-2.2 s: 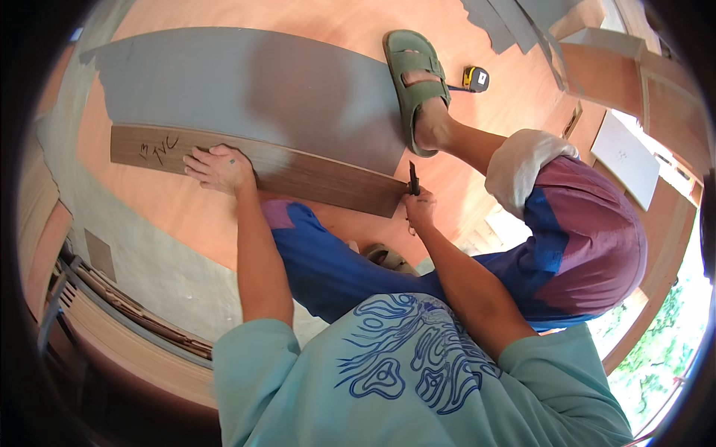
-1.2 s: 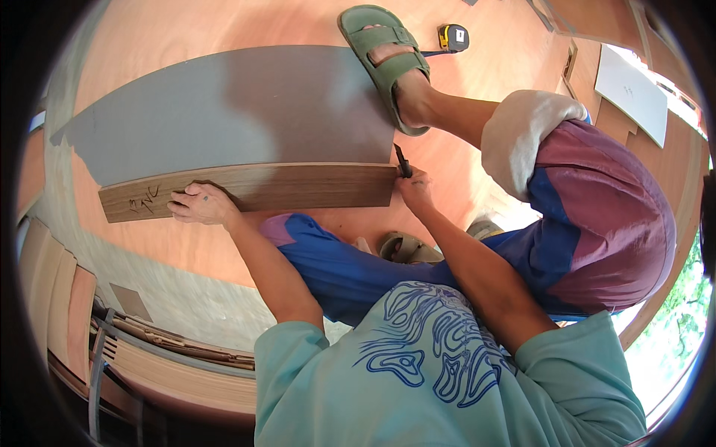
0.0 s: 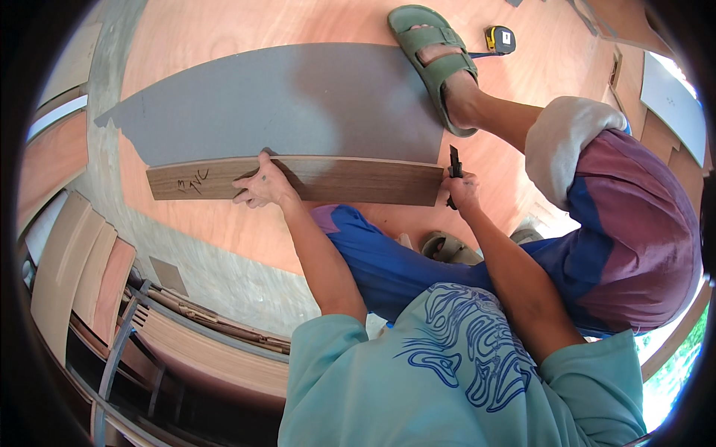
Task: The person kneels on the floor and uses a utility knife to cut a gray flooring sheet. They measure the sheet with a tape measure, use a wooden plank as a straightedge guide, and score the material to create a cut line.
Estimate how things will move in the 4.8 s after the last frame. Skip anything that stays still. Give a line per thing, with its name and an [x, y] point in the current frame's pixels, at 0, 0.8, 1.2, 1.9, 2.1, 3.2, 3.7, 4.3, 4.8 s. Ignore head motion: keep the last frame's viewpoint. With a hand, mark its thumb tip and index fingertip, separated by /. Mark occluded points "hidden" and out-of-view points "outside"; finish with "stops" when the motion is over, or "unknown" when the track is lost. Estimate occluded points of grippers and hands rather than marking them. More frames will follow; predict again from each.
wood-grain plank with black writing: [291, 179] [293, 176] [294, 172] [294, 174] [294, 174] [265, 172] [266, 172] [269, 170] [268, 164]
black and silver utility knife: [455, 169] [436, 153] [444, 153] [445, 155] [446, 153] [457, 158] [462, 157] stops
left hand: [266, 151]/[235, 187] [337, 166]/[322, 184] [339, 176]/[332, 185] [340, 177]/[329, 189] [343, 177]/[332, 188] [275, 153]/[243, 197] [278, 154]/[244, 196] stops
right hand: [445, 182]/[444, 180] [439, 168]/[443, 154] [439, 169]/[444, 161] [441, 171]/[449, 164] [442, 169]/[449, 159] [450, 179]/[451, 169] [455, 178]/[455, 167] stops

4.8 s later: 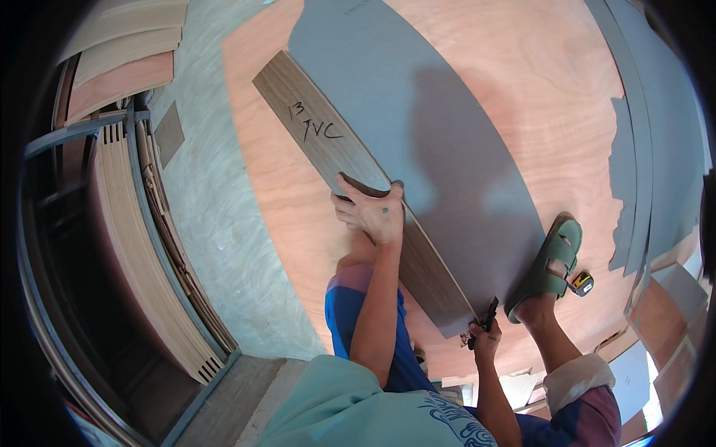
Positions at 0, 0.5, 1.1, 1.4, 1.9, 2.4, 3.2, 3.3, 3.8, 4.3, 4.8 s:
wood-grain plank with black writing: [371, 181] [371, 183] [388, 218] [390, 219] [378, 198] [370, 170] [363, 168] [370, 167] [378, 191] [380, 194] [370, 174]
black and silver utility knife: [489, 316] [485, 319] [479, 306] [474, 299] [479, 303] [473, 216] [303, 62] [318, 63] [437, 242] [496, 339] [433, 153]
left hand: [396, 188]/[336, 180] [391, 190]/[334, 182] [388, 170]/[327, 167] [387, 171]/[325, 166] [374, 165]/[336, 161] [368, 167]/[348, 147] [368, 177]/[349, 157] [375, 170]/[352, 149] [367, 161]/[346, 143] [370, 163]/[348, 145] [373, 168]/[351, 149]
right hand: [472, 326]/[478, 322] [469, 330]/[474, 323] [467, 314]/[476, 310] [461, 308]/[469, 306] [466, 309]/[472, 306] [463, 234]/[472, 214] [313, 79]/[310, 65] [325, 84]/[322, 68] [451, 266]/[444, 236] [498, 354]/[499, 326] [443, 173]/[436, 149]

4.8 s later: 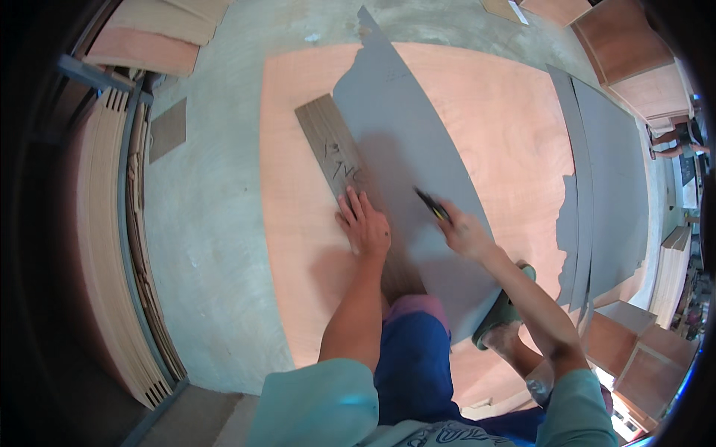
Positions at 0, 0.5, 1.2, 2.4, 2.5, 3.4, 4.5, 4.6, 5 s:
wood-grain plank with black writing: [371, 219] [368, 215] [379, 248] [372, 221] [370, 221] [377, 240] [380, 231] [377, 237] [374, 248]
black and silver utility knife: [435, 208] [336, 108] [444, 335] [344, 109] [351, 132] [458, 362] [405, 238] [401, 236] [454, 355]
right hand: [442, 223]/[437, 205] [341, 120]/[339, 104] [450, 358]/[449, 331] [351, 132]/[347, 107] [358, 157]/[353, 131] [462, 376]/[460, 354] [417, 264]/[412, 235] [411, 260]/[405, 230] [456, 370]/[453, 346]

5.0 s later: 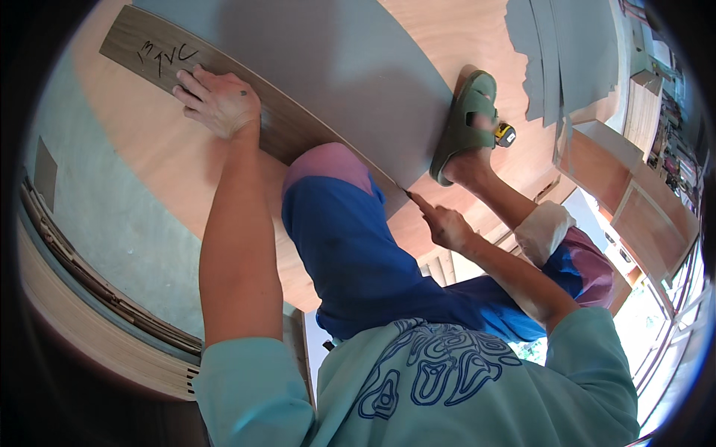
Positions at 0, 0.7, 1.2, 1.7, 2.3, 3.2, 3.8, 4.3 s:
wood-grain plank with black writing: [260, 114] [247, 95] [258, 105] [237, 88] [240, 88] [233, 92] [233, 89] [227, 81]
black and silver utility knife: [416, 200] [272, 60] [373, 152] [221, 29] [158, 3] [143, 3] [254, 70] [143, 4]
left hand: [223, 73]/[197, 66] [232, 81]/[201, 72] [229, 75]/[202, 67] [235, 82]/[207, 73] [241, 79]/[213, 69] [237, 83]/[209, 76] [163, 40]/[148, 36] [169, 43]/[149, 45]
right hand: [424, 217]/[410, 189] [295, 84]/[278, 57] [394, 173]/[368, 140] [244, 48]/[223, 18] [173, 19]/[164, 1] [155, 21]/[150, 7] [263, 79]/[260, 58] [149, 19]/[155, 6]

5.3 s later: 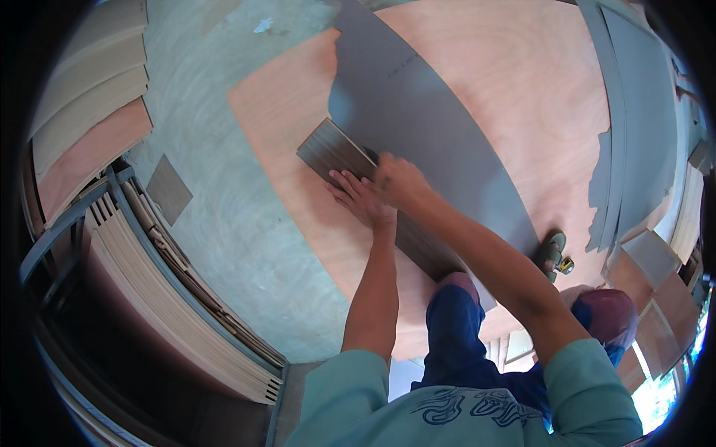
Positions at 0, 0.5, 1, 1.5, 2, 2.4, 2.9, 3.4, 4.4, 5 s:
wood-grain plank with black writing: [401, 223] [394, 220] [390, 217] [385, 220] [389, 228] [383, 236] [362, 240] [417, 236] [397, 212] [394, 225]
black and silver utility knife: [374, 158] [346, 131] [352, 127] [385, 157] [443, 221] [467, 261] [496, 310] [516, 327] [584, 286] [593, 330]
gray flooring sheet: [439, 151] [439, 151] [439, 151] [439, 151] [439, 151] [439, 151] [439, 151] [439, 151] [439, 151] [442, 178]
left hand: [374, 179]/[339, 174] [306, 130]/[295, 127] [303, 137]/[302, 137] [303, 135]/[301, 137] [292, 130]/[288, 134] [279, 127]/[271, 132] [254, 115]/[249, 124] [402, 202]/[359, 193] [403, 248]/[383, 237] [425, 244]/[390, 228]
right hand: [380, 184]/[388, 177] [346, 151]/[352, 144] [363, 171]/[366, 166] [384, 194]/[387, 189] [432, 243]/[433, 236] [466, 283]/[468, 277] [496, 320]/[497, 316] [510, 324]/[507, 320] [559, 236]/[566, 225] [513, 228]/[529, 214]

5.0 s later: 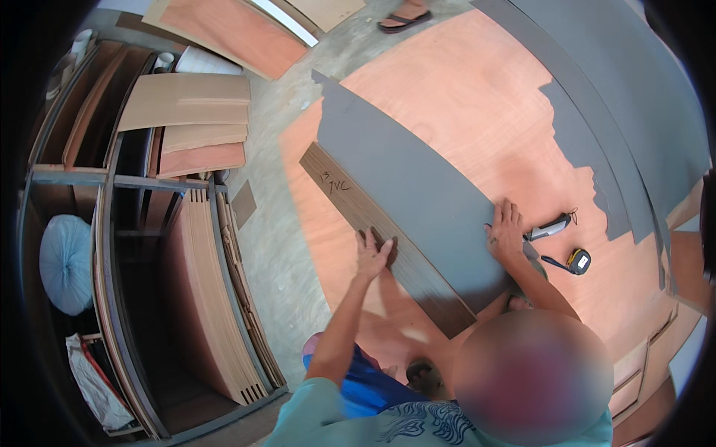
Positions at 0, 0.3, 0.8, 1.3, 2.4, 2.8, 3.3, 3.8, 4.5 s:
gray flooring sheet: [414, 190] [419, 189] [420, 194] [421, 197] [424, 190] [425, 189] [427, 192] [424, 196] [456, 164]
left hand: [393, 243]/[366, 229] [411, 237]/[373, 229] [411, 237]/[373, 229] [410, 238]/[372, 229] [405, 234]/[372, 228] [407, 232]/[372, 228] [401, 240]/[375, 228] [405, 241]/[377, 226] [407, 242]/[389, 233]
right hand: [491, 227]/[502, 203] [486, 215]/[497, 198] [481, 208]/[492, 201] [452, 184]/[461, 174] [430, 158]/[439, 150] [432, 158]/[441, 152] [428, 160]/[435, 155] [410, 169]/[418, 167] [476, 141]/[482, 141]

